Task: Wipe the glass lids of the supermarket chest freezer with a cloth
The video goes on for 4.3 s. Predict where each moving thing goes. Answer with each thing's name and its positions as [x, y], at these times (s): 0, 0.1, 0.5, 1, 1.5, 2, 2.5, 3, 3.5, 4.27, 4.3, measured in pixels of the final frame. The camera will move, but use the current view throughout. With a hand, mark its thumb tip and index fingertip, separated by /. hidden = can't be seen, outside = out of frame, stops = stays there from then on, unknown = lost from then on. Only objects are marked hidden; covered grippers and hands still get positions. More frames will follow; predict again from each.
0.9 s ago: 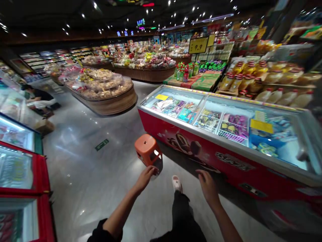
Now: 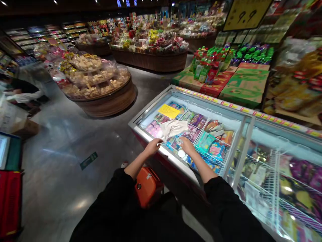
white cleaning cloth: [173, 129] [173, 129] [173, 131] [167, 128] [165, 138] [164, 133] [168, 138] [161, 129] [155, 127] stops
left hand: [159, 145]/[164, 143] [156, 140]/[161, 138] [162, 129]/[164, 129] [165, 110]/[165, 110] [161, 122]/[165, 122] [163, 118]/[164, 119] [159, 137]/[162, 136] [158, 133]/[161, 126] [151, 130]/[155, 125] [143, 117]/[147, 113] [143, 117]/[147, 113]
right hand: [182, 144]/[178, 139] [179, 141]/[175, 135] [177, 135]/[175, 134] [174, 131]/[177, 127] [173, 135]/[173, 130] [171, 130]/[170, 129] [178, 144]/[174, 141] [160, 133]/[162, 127] [155, 132]/[157, 125] [148, 128]/[148, 123] [148, 128]/[149, 123]

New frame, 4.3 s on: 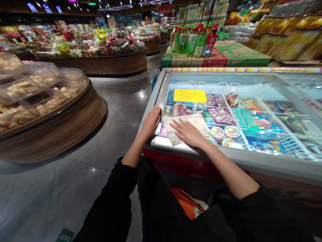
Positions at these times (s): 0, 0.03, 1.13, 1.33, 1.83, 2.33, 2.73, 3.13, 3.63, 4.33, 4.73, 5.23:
white cleaning cloth: [186, 128] [187, 128] [189, 115] [190, 115] [192, 111] [190, 109] [192, 108] [192, 109] [188, 106] [185, 106] stops
left hand: [159, 117]/[163, 107] [158, 117]/[162, 107] [168, 100]/[172, 95] [167, 103]/[171, 96] [168, 104]/[172, 97] [169, 104]/[172, 96] [169, 104]/[172, 97] [169, 103]/[172, 97] [166, 102]/[169, 94] [165, 94]/[168, 90] [166, 95]/[169, 88] [162, 91]/[166, 88]
right hand: [176, 132]/[170, 123] [177, 131]/[171, 123] [177, 117]/[173, 109] [179, 117]/[175, 110] [181, 113]/[177, 107] [182, 110]/[177, 104] [181, 109]/[178, 103] [182, 109]/[177, 103] [177, 107]/[174, 101] [172, 108]/[169, 102] [172, 106]/[171, 100] [174, 105]/[172, 99]

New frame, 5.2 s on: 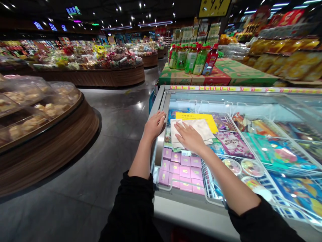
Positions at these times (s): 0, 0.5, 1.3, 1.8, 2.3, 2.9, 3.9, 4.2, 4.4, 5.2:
white cleaning cloth: [192, 133] [193, 134] [188, 127] [188, 126] [188, 130] [187, 130] [189, 127] [186, 129] [190, 126] [187, 123]
left hand: [162, 118]/[166, 113] [155, 122]/[157, 115] [155, 121]/[159, 112] [155, 121]/[159, 114] [154, 122]/[159, 116] [153, 123]/[159, 117] [154, 124]/[160, 115] [155, 122]/[160, 114] [155, 119]/[160, 112] [158, 111]/[160, 105]
right hand: [176, 134]/[174, 125] [178, 136]/[175, 126] [173, 129]/[173, 120] [174, 128]/[174, 119] [172, 133]/[170, 123] [173, 132]/[170, 123] [174, 128]/[173, 120] [172, 130]/[169, 122] [176, 126]/[174, 119] [175, 126]/[170, 119]

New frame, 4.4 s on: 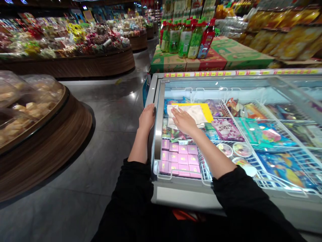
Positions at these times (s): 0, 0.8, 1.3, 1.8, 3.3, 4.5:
white cleaning cloth: [186, 116] [183, 114] [184, 114] [182, 111] [182, 108] [187, 105]
left hand: [151, 112]/[156, 104] [153, 104]/[155, 97] [154, 105]/[156, 97] [158, 102]/[160, 97] [157, 103]/[160, 98] [153, 101]/[157, 95]
right hand: [172, 118]/[170, 110] [171, 118]/[166, 111] [170, 117]/[166, 110] [170, 114]/[166, 107] [168, 110]/[167, 102] [174, 106]/[173, 100]

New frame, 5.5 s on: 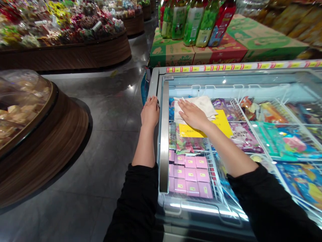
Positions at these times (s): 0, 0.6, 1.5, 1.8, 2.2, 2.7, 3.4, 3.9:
white cleaning cloth: [194, 110] [194, 105] [190, 102] [191, 98] [191, 99] [190, 96] [190, 94] [189, 92]
left hand: [156, 106]/[159, 97] [155, 106]/[159, 97] [156, 105]/[158, 98] [156, 105]/[157, 97] [155, 99]/[156, 91] [157, 94]/[159, 87] [158, 95]/[159, 86] [159, 96]/[158, 86]
right hand: [179, 111]/[176, 101] [179, 108]/[176, 99] [176, 104]/[172, 96] [177, 99]/[175, 92] [176, 101]/[172, 94] [176, 99]/[172, 92] [176, 94]/[174, 87] [176, 93]/[174, 87]

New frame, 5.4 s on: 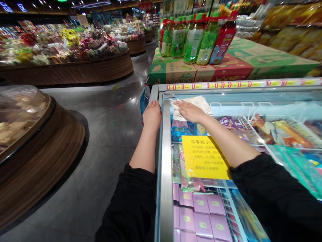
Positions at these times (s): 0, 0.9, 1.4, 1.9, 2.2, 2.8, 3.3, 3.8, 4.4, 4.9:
white cleaning cloth: [192, 109] [187, 101] [190, 100] [188, 99] [184, 96] [178, 95] [172, 93] [159, 94] [157, 94] [175, 93]
left hand: [157, 110]/[159, 103] [156, 109]/[158, 102] [156, 104]/[158, 98] [155, 104]/[158, 98] [155, 105]/[158, 98] [155, 104]/[160, 100] [154, 103]/[158, 102] [152, 103]/[155, 103] [154, 104]/[156, 102] [157, 106]/[161, 100]
right hand: [178, 108]/[173, 102] [172, 102]/[170, 95] [174, 102]/[172, 96] [172, 100]/[169, 93] [170, 100]/[166, 95] [164, 96]/[161, 96] [160, 95]/[157, 94] [154, 94]/[151, 89] [149, 94]/[148, 89] [163, 96]/[161, 88]

